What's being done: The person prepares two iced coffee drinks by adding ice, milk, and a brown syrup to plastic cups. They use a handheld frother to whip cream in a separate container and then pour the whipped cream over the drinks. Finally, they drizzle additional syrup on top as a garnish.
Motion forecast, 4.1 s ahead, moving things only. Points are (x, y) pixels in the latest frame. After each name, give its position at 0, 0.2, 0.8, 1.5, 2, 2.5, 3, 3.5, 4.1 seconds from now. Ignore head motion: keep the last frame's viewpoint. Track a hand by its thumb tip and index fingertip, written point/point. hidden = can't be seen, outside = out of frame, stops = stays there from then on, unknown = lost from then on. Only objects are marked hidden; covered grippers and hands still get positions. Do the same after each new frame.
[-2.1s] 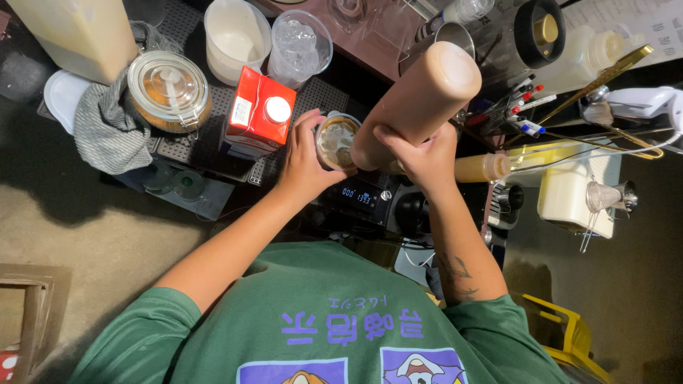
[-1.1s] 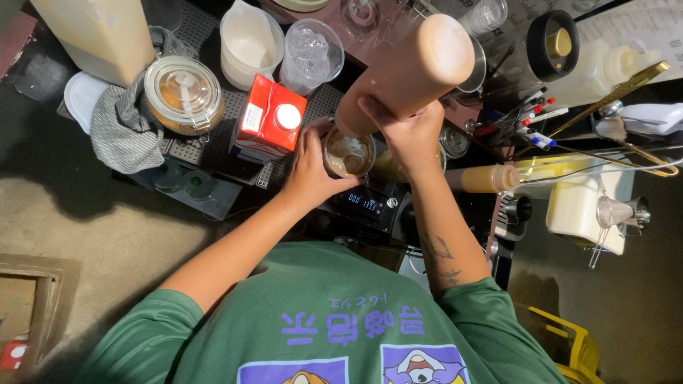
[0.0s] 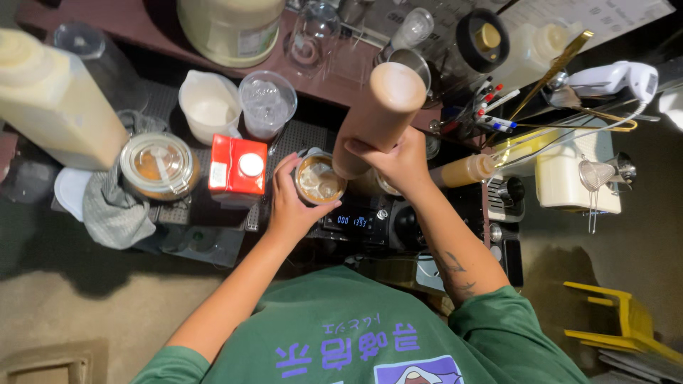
brown sauce squeeze bottle: (376, 119) (371, 110) (346, 125) (388, 142) (330, 222) (355, 238) (536, 297) (561, 327) (505, 276)
left hand: (336, 202)/(295, 160) (337, 205)/(297, 161) (333, 209)/(296, 159) (331, 206)/(291, 144) (277, 182)/(316, 194) (345, 233)/(333, 192) (462, 303)/(464, 266) (496, 340)/(496, 306) (476, 279)/(478, 278)
right hand: (351, 148)/(360, 126) (344, 139)/(354, 117) (319, 154)/(330, 122) (343, 160)/(366, 122) (326, 210)/(323, 191) (383, 254)/(407, 220) (508, 279)/(519, 269) (514, 325)/(524, 317) (465, 316)/(464, 319)

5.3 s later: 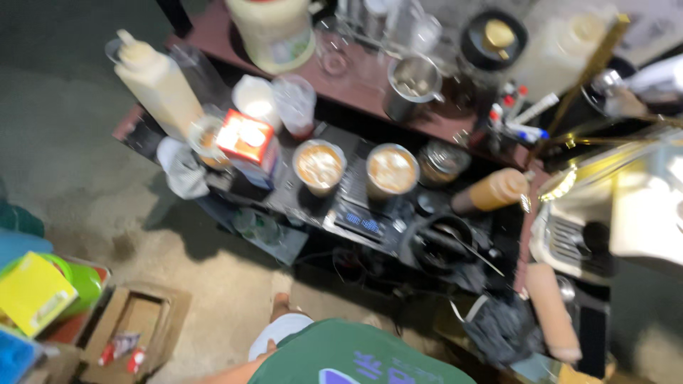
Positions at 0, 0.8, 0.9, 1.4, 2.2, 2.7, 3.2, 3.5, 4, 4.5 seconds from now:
translucent plastic measuring jug: (256, 100) (256, 100) (265, 104) (267, 113) (266, 109) (214, 76) (401, 137) (459, 138) (450, 149) (427, 107)
left hand: (287, 340)/(265, 333) (239, 110)/(225, 90) (252, 121)/(230, 88) (259, 134)/(232, 72) (260, 124)/(232, 70) (217, 99)/(153, 46) (303, 158)/(294, 112) (453, 194)/(468, 190) (433, 178)/(435, 199) (421, 159)/(430, 159)
right hand: (445, 330)/(431, 331) (261, 219)/(279, 183) (254, 219)/(275, 186) (270, 248)/(296, 220) (255, 234)/(278, 206) (202, 93)/(212, 76) (401, 167)/(397, 158) (455, 199)/(471, 176) outside unknown

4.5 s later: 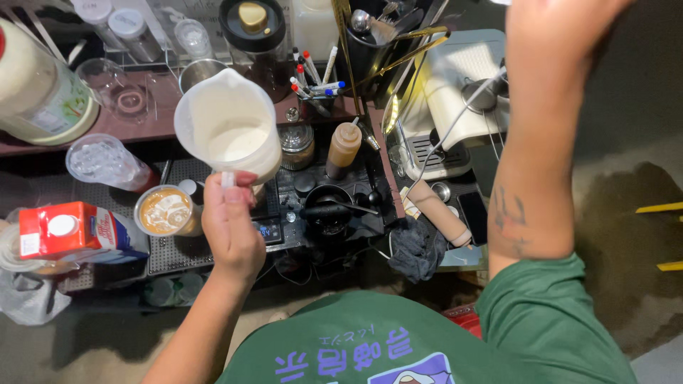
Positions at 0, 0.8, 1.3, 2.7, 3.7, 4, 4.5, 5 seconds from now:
translucent plastic measuring jug: (228, 128) (321, 152) (338, 198) (309, 255) (307, 237) (305, 238) (308, 235) (311, 234)
white handheld electric frother: hidden (345, 278) (296, 325) (308, 299) (308, 312) (288, 329) (253, 360) outside
left hand: (233, 189)/(249, 180) (344, 235)/(329, 191) (333, 273)/(331, 239) (306, 285)/(288, 273) (299, 272)/(281, 262) (297, 272)/(280, 264) (300, 270)/(278, 263) (303, 272)/(279, 265)

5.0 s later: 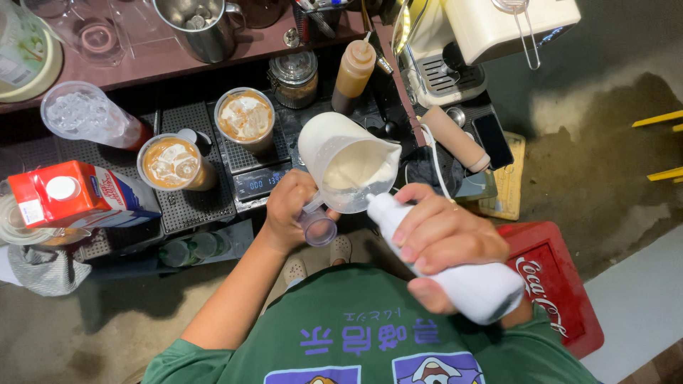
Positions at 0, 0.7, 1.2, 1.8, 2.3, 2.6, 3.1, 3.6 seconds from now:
translucent plastic measuring jug: (348, 162) (347, 163) (344, 173) (326, 195) (319, 195) (332, 183) (357, 163) (362, 157)
white handheld electric frother: (450, 259) (458, 275) (446, 280) (402, 304) (402, 291) (429, 263) (466, 208) (488, 205)
left hand: (342, 204)/(318, 199) (338, 206)/(316, 200) (334, 217)/(312, 210) (319, 237)/(295, 227) (311, 235)/(289, 223) (323, 224)/(304, 212) (350, 206)/(335, 188) (353, 199)/(336, 182)
right hand: (409, 282)/(428, 263) (421, 301)/(438, 282) (398, 305)/(420, 286) (359, 289)/(376, 282) (360, 280)/(374, 270) (384, 256)/(399, 244) (425, 218)/(438, 206) (435, 215)/(449, 204)

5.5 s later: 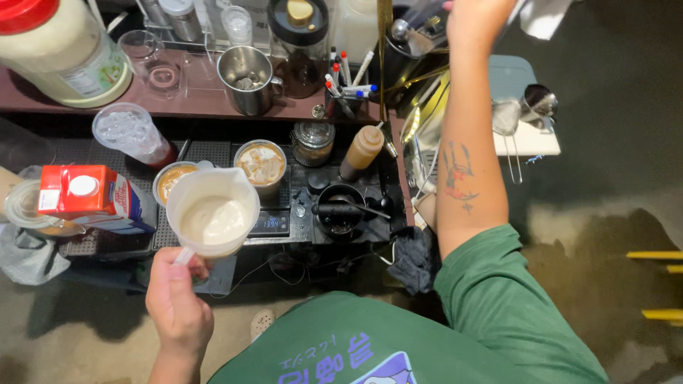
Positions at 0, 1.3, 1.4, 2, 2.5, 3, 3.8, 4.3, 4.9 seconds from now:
translucent plastic measuring jug: (213, 211) (283, 184) (284, 182) (346, 145) (349, 170) (292, 126) (280, 129) (279, 124) (295, 127)
left hand: (178, 265)/(198, 261) (253, 225)/(268, 227) (255, 224)/(270, 225) (356, 205)/(362, 177) (199, 273)/(178, 286) (195, 250)/(182, 258) (192, 255)/(179, 262) stops
right hand: outside (386, 75)/(394, 33) (386, 77)/(394, 38) (373, 184)/(375, 182) (384, 155)/(385, 154) (298, 124)/(298, 116) (287, 122)/(286, 115) (285, 120)/(284, 114) (304, 119)/(305, 114)

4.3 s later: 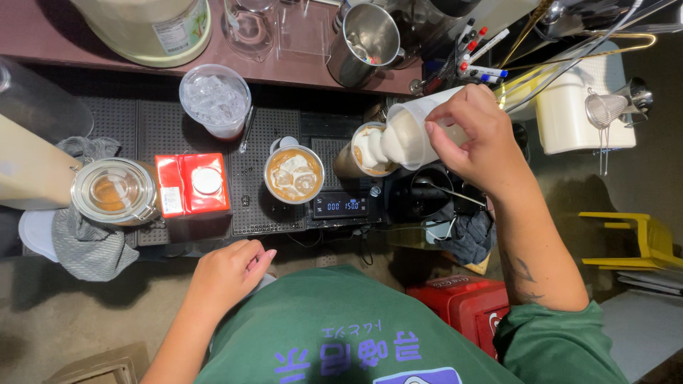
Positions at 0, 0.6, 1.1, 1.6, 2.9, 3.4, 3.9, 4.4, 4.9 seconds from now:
plastic cup of iced coffee: (293, 175) (293, 175) (293, 175) (283, 172) (266, 164) stops
translucent plastic measuring jug: (423, 130) (430, 132) (440, 117) (308, 135) (281, 122) (287, 119) (314, 109) (424, 109) (417, 117)
left hand: (272, 255)/(256, 262) (270, 253)/(254, 259) (298, 223)/(249, 180) (311, 189)/(276, 143) (305, 175)/(250, 139) (304, 175)/(252, 139) (304, 209)/(232, 167) (320, 241)/(312, 228) (339, 217)/(327, 210)
right hand: (430, 127)/(434, 121) (444, 125)/(448, 120) (475, 101)/(479, 101) (311, 152)/(310, 140) (283, 162)/(273, 153) (292, 157)/(283, 143) (334, 101)/(335, 94) (401, 144)/(404, 138) (401, 152)/(407, 147)

